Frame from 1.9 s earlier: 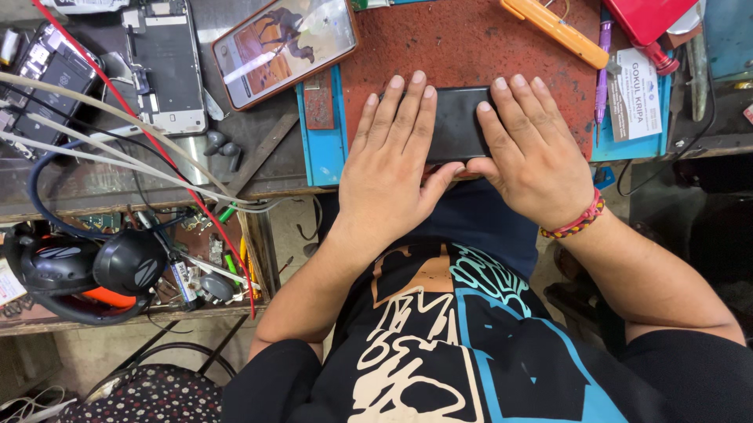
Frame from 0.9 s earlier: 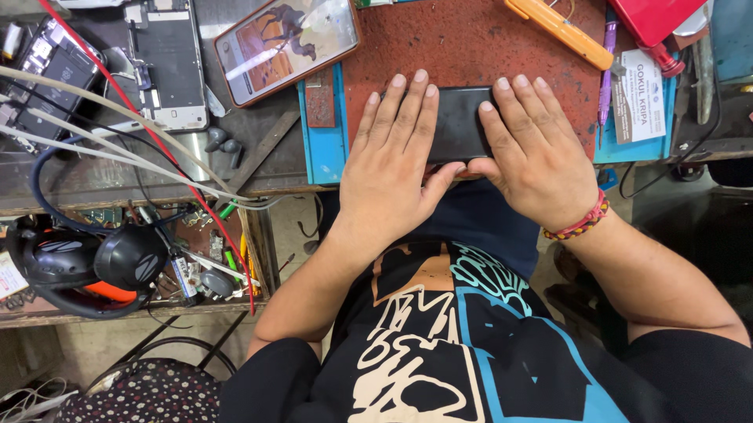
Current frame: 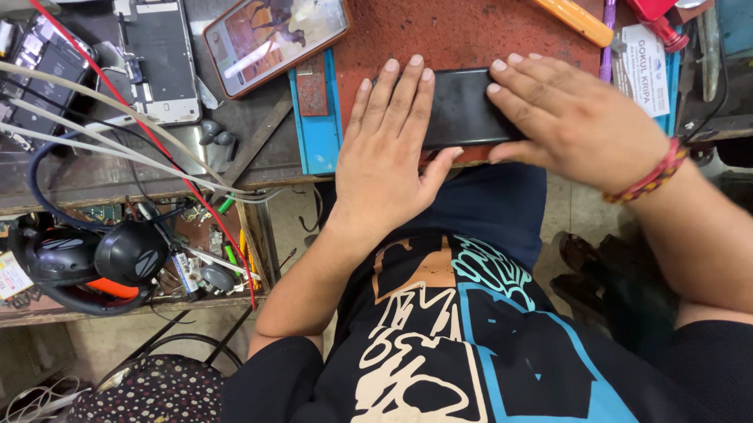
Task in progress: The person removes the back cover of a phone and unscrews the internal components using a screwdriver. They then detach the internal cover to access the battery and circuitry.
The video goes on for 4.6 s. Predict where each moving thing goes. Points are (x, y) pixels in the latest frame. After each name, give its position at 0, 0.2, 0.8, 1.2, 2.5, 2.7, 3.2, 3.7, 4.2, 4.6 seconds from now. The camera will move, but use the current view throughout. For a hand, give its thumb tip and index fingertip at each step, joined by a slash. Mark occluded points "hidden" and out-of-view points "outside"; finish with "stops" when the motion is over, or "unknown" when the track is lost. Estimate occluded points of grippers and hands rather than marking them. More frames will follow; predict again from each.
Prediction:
black smartphone body with silver battery: (456, 110) (456, 110) (456, 110) (460, 119) (456, 111) (456, 97) (440, 98) (437, 233) (442, 279) (443, 281)
dark phone back cover: (456, 108) (456, 108) (465, 111) (469, 97) (465, 84) (458, 93) (440, 94) (452, 236) (448, 287) (448, 289)
left hand: (456, 150)/(425, 70) (455, 152)/(428, 73) (453, 156)/(434, 77) (452, 138)/(442, 69) (443, 145)/(402, 21) (439, 149)/(406, 19) (439, 138)/(373, 35) (440, 232)/(462, 166) (456, 279)/(482, 243) (454, 283)/(487, 250)
right hand: (495, 157)/(496, 85) (512, 159)/(511, 86) (555, 123)/(522, 95) (551, 103)/(526, 82) (551, 91)/(507, 54) (513, 135)/(493, 52) (469, 172)/(481, 63) (487, 272)/(477, 182) (483, 255)/(461, 222) (484, 259)/(483, 232)

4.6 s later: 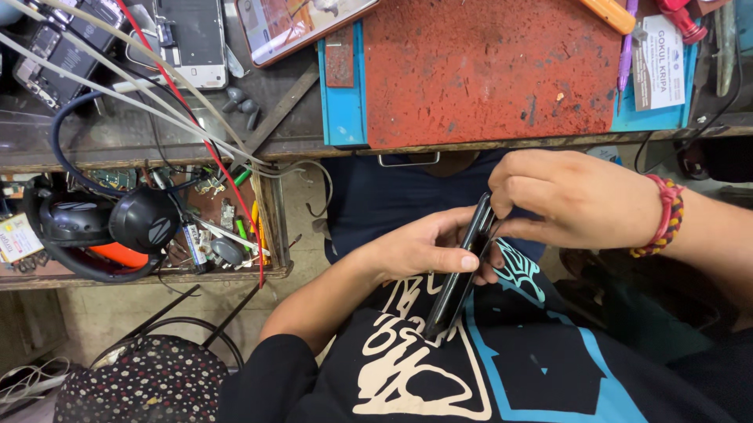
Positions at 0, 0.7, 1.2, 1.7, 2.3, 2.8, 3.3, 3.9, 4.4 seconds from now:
black smartphone body with silver battery: (455, 267) (456, 268) (453, 266) (454, 267) (454, 263) (451, 245) (420, 215) (384, 147) (464, 72)
dark phone back cover: (465, 270) (469, 271) (472, 273) (475, 277) (475, 274) (517, 282) (539, 246) (513, 84) (533, 90)
red precision screwdriver: (682, 21) (682, 21) (682, 21) (682, 21) (682, 21) (682, 21) (682, 21) (682, 21) (704, 16)
left hand: (473, 260)/(506, 233) (470, 260)/(498, 238) (466, 260)/(499, 238) (462, 260)/(504, 241) (459, 250)/(499, 236) (449, 230)/(482, 224) (405, 200)/(468, 185) (382, 124)/(404, 117) (489, 71)/(500, 39)
right hand: (505, 238)/(507, 209) (503, 239)/(499, 204) (504, 242)/(500, 203) (511, 243)/(512, 208) (513, 241)/(512, 207) (552, 225)/(530, 215) (590, 198)/(586, 183) (595, 76)/(577, 52) (704, 45)/(722, 29)

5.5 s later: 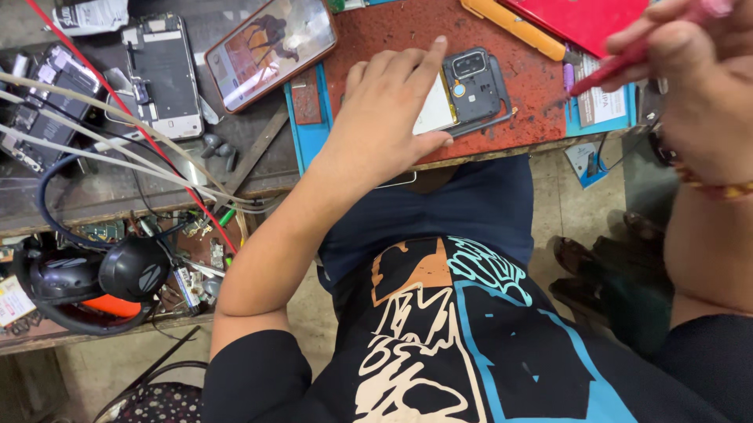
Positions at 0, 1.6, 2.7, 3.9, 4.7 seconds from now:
black smartphone body with silver battery: (421, 102) (394, 117) (412, 75) (428, 63) (385, 127)
dark phone back cover: (465, 125) (465, 125) (465, 125) (445, 143) (469, 134)
red precision screwdriver: (641, 51) hidden (582, 113) (498, 151) (616, 84)
left hand: (441, 144)/(439, 40) (400, 167)/(378, 51) (424, 117)/(412, 19) (427, 85)/(408, 47) (329, 62)/(409, 59)
right hand: (687, 39)/(664, 38) (538, 67)/(536, 31) (551, 140)/(545, 116) (502, 157)/(482, 136) (634, 65)/(625, 69)

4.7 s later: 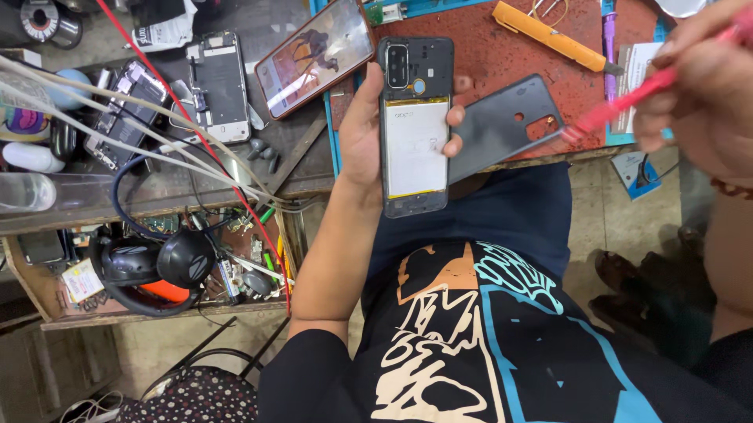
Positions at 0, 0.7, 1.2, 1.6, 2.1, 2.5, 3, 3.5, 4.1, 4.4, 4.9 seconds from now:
black smartphone body with silver battery: (415, 127) (420, 142) (420, 144) (420, 145) (421, 144) (422, 147) (422, 145) (434, 112) (435, 131) (428, 128) (428, 129)
red precision screwdriver: (653, 85) (516, 113) (510, 116) (508, 117) (511, 115) (513, 118) (497, 114) (516, 83) (517, 104) (512, 93) (515, 94)
left hand: (366, 66)/(440, 63) (386, 81)/(451, 62) (387, 83)/(451, 64) (386, 84)/(451, 63) (387, 83)/(450, 63) (389, 89)/(451, 63) (393, 85)/(448, 62) (416, 43)/(460, 49) (414, 64)/(456, 56) (404, 62)/(451, 53) (402, 65)/(454, 50)
right hand: (673, 65)/(663, 70) (503, 128)/(504, 105) (498, 129)/(498, 109) (498, 130)/(500, 111) (499, 127)/(506, 109) (502, 125)/(517, 114) (500, 136)/(490, 105) (505, 96)/(499, 70) (509, 121)/(506, 98) (496, 105)/(493, 78) (515, 106)/(513, 93)

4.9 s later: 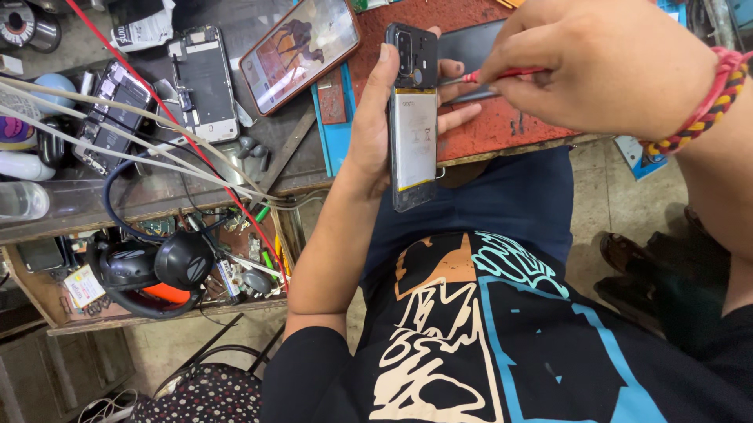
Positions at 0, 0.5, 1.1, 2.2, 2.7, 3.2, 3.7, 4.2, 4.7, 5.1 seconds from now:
red precision screwdriver: (500, 73) (493, 76) (488, 74) (485, 74) (483, 75) (495, 70) (477, 81) (464, 85) (473, 81) (452, 86)
left hand: (379, 49)/(436, 28) (379, 51)/(439, 27) (380, 53)/(440, 28) (384, 54)/(438, 27) (381, 52)/(439, 29) (378, 51)/(439, 27) (384, 55)/(440, 29) (369, 61)/(431, 26) (370, 55)/(439, 31) (368, 55)/(436, 31)
right hand: (500, 86)/(498, 72) (480, 91)/(478, 71) (474, 89)/(465, 65) (481, 96)/(463, 61) (478, 99)/(463, 53) (492, 84)/(482, 61) (464, 100)/(458, 73) (473, 108)/(457, 86) (469, 104)/(452, 55) (469, 105)/(449, 70)

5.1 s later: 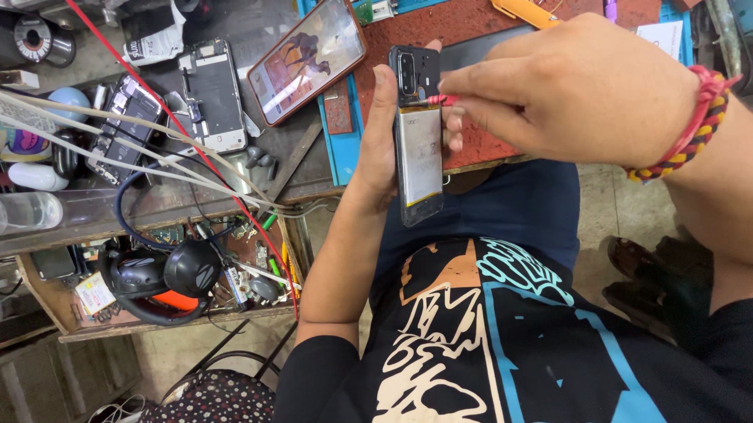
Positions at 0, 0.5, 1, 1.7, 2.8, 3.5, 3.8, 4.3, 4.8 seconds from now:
red precision screwdriver: (453, 100) (513, 77) (508, 73) (482, 82) (474, 82) (499, 78) (519, 69) stops
left hand: (370, 70)/(437, 44) (370, 69)/(435, 40) (385, 69)/(460, 61) (383, 74)/(456, 62) (377, 74)/(459, 96) (378, 68)/(459, 63) stops
right hand: (470, 118)/(450, 84) (500, 89)/(496, 71) (500, 82)/(492, 61) (471, 93)/(472, 72) (472, 109)/(458, 68) (503, 84)/(497, 68) (515, 81)/(506, 56) (507, 77)/(500, 53) (507, 75)/(506, 52)

